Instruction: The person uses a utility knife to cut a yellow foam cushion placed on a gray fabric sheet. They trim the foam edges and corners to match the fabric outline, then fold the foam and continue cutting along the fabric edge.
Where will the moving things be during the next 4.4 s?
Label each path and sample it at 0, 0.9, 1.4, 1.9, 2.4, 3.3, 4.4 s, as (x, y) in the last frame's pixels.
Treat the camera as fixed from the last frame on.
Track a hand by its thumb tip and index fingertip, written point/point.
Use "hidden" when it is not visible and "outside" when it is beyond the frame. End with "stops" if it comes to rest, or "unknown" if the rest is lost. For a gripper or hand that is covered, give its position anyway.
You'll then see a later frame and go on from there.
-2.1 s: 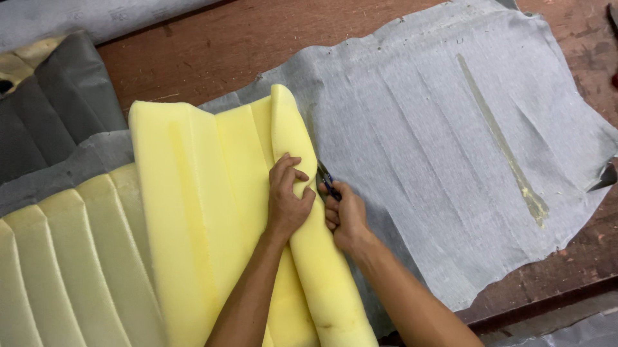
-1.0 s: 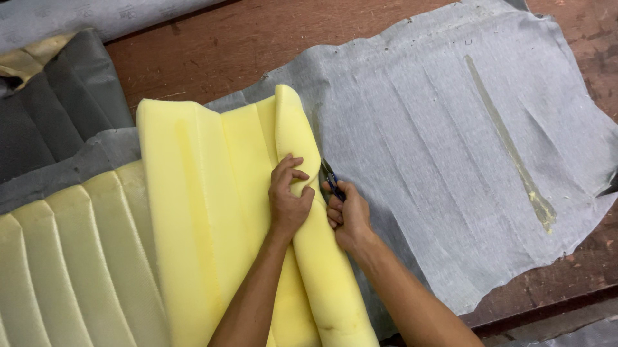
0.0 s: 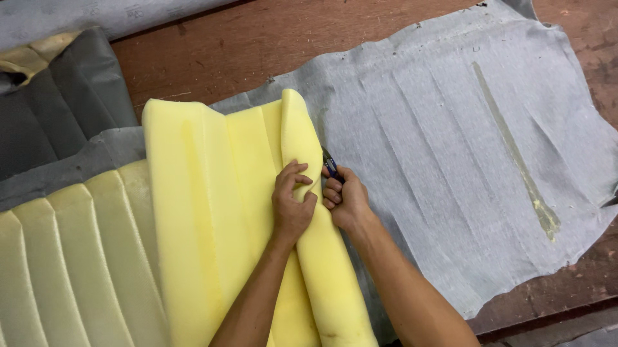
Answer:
small dark thread snips: (331, 167) (327, 135) (323, 131) (325, 132) (319, 127) (317, 120) (313, 122)
yellow foam sheet: (257, 229) (262, 223) (260, 221) (253, 216) (249, 217) (248, 215) (241, 218)
left hand: (307, 192)/(307, 184) (305, 194)/(307, 186) (304, 195)/(304, 181) (298, 188)/(313, 159) (296, 194)/(312, 161) (320, 176)/(308, 156) (280, 158)/(279, 148)
right hand: (340, 167)/(327, 171) (336, 134)/(328, 142) (330, 130)/(328, 140) (323, 150)/(331, 123) (317, 140)/(325, 118) (317, 133)/(321, 115) (312, 133)/(318, 114)

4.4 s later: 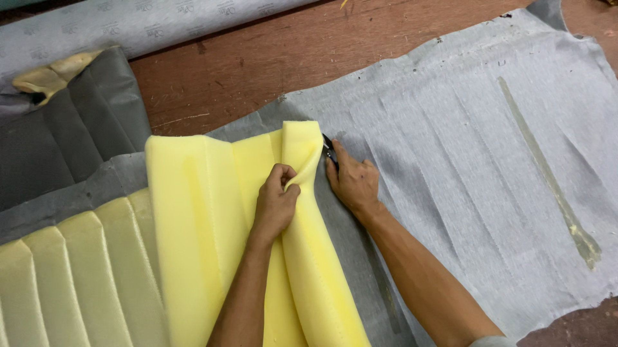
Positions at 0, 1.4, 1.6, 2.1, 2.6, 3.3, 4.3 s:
small dark thread snips: (329, 150) (330, 144) (329, 142) (334, 141) (333, 140) (371, 168) (329, 261)
yellow foam sheet: (252, 251) (259, 252) (260, 252) (259, 249) (260, 248) (235, 251) (189, 293)
left hand: (295, 187)/(294, 177) (297, 191)/(295, 181) (297, 190)/(295, 181) (293, 190)/(291, 181) (290, 192)/(287, 183) (231, 212)/(220, 203) outside/(291, 326)
right hand: (328, 161)/(335, 142) (330, 152)/(334, 134) (330, 152)/(334, 134) (333, 150)/(336, 134) (331, 148)/(337, 134) (370, 177)/(377, 162) (339, 264)/(330, 242)

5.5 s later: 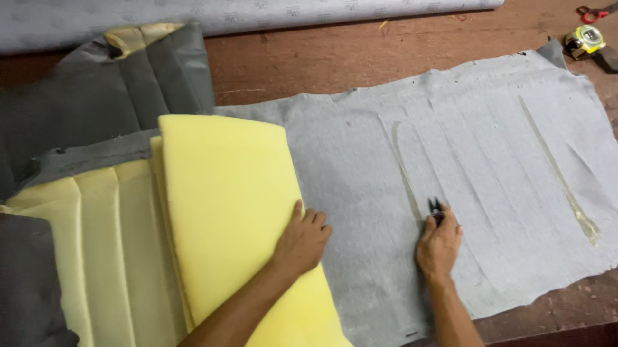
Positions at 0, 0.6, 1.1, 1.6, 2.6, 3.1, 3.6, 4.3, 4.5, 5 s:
small dark thread snips: (436, 212) (375, 195) (357, 208) (355, 206) (389, 296) (377, 307) (388, 312) (364, 332) (356, 333) (345, 324)
yellow foam sheet: (246, 231) (242, 246) (244, 246) (243, 238) (216, 247) (221, 243) (230, 266) (228, 237) (229, 225) (229, 226)
gray fabric seat cover sheet: (459, 188) (459, 188) (459, 188) (459, 188) (459, 188) (435, 158) (441, 168) (447, 192) (448, 189) (447, 197)
left hand: (318, 240)/(321, 234) (312, 246)/(310, 238) (299, 189)/(291, 163) (297, 183)/(291, 158) (327, 341)/(336, 336) (327, 320)/(340, 310) outside (324, 323)/(323, 320) (324, 318)/(324, 314) (319, 317)/(319, 312)
right hand: (430, 219)/(441, 206) (374, 204)/(377, 196) (352, 217)/(360, 199) (353, 212)/(358, 196) (379, 301)/(380, 296) (363, 310)/(367, 305) (369, 321)/(363, 330) (349, 324)/(344, 322) (340, 324)/(341, 317) (340, 329)/(347, 313)

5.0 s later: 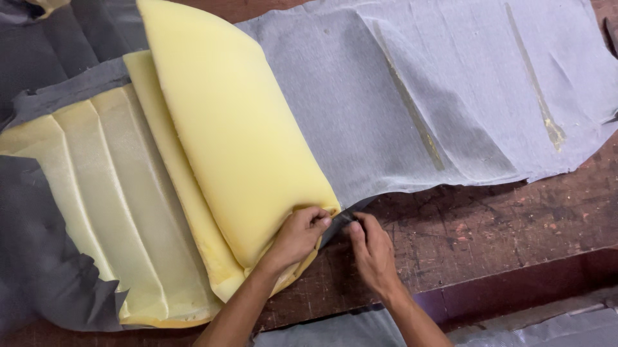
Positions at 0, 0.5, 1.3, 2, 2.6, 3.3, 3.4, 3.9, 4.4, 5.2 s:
right hand: (351, 225)/(356, 214) (346, 232)/(355, 224) (345, 230)/(354, 223) (347, 230)/(345, 223) (354, 228)/(355, 221) (352, 231)/(359, 224) (352, 230)/(359, 223) (350, 228)/(360, 220) (348, 226)/(356, 220) (352, 221)/(360, 215)

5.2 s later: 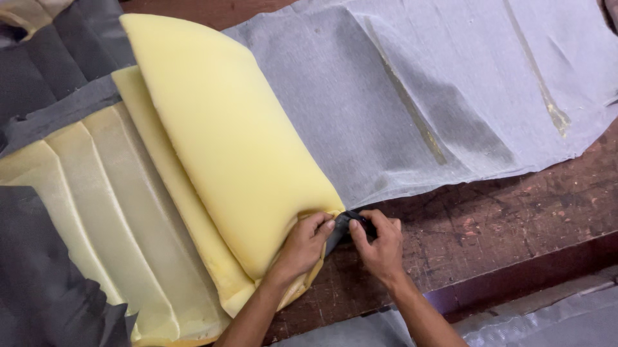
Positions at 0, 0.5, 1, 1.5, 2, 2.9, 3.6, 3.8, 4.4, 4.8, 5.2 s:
small dark thread snips: (359, 221) (361, 225) (363, 230) (363, 223) (385, 248) hidden (340, 271) (332, 258) (324, 225) (318, 209) (311, 212)
yellow foam sheet: (231, 148) (231, 150) (231, 148) (230, 150) (222, 144) (228, 153) (233, 159) (236, 154) (230, 149) (227, 143) (224, 134)
gray fabric seat cover sheet: (452, 88) (452, 88) (452, 88) (452, 88) (452, 88) (452, 88) (453, 107) (444, 106) (437, 110) stops
left hand: (333, 222)/(335, 222) (333, 223)/(335, 217) (334, 224)/(335, 222) (335, 226)/(335, 221) (334, 223)/(334, 220) (335, 230)/(335, 223) (336, 240)/(336, 230) (322, 308)/(317, 300) (282, 272)/(273, 262) (277, 268)/(271, 249) (264, 248)/(263, 237)
right hand: (353, 224)/(360, 217) (352, 224)/(362, 219) (361, 233)/(365, 225) (347, 220)/(354, 219) (375, 251)/(377, 251) (334, 326)/(311, 309) (321, 275)/(326, 271) (314, 262)/(316, 259) (305, 235)/(308, 246) (301, 217)/(305, 230) (293, 216)/(294, 219)

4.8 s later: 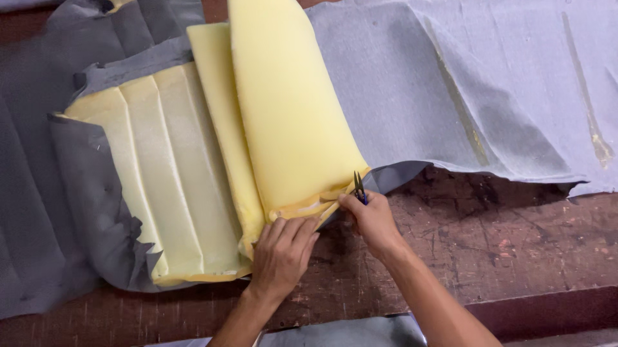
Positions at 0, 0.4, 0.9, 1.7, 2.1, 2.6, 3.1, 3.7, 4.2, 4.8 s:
small dark thread snips: (360, 190) (352, 193) (337, 219) (326, 219) (313, 221) (312, 228) (315, 227) (319, 226) (325, 229) (332, 229)
left hand: (315, 237)/(312, 218) (304, 217)/(304, 209) (302, 211)/(304, 207) (300, 215)/(298, 211) (299, 214)/(296, 213) (299, 214)/(297, 218) (300, 213)/(299, 210) (302, 214)/(302, 216) (301, 209)/(300, 212) (300, 208)/(297, 211)
right hand: (342, 195)/(345, 208) (335, 193)/(334, 198) (322, 216)/(328, 206) (313, 214)/(317, 204) (325, 220)/(308, 202) (324, 219)/(312, 205) (321, 219)/(306, 200) (324, 216)/(316, 209) (328, 223)/(314, 209) (319, 220)/(326, 215)

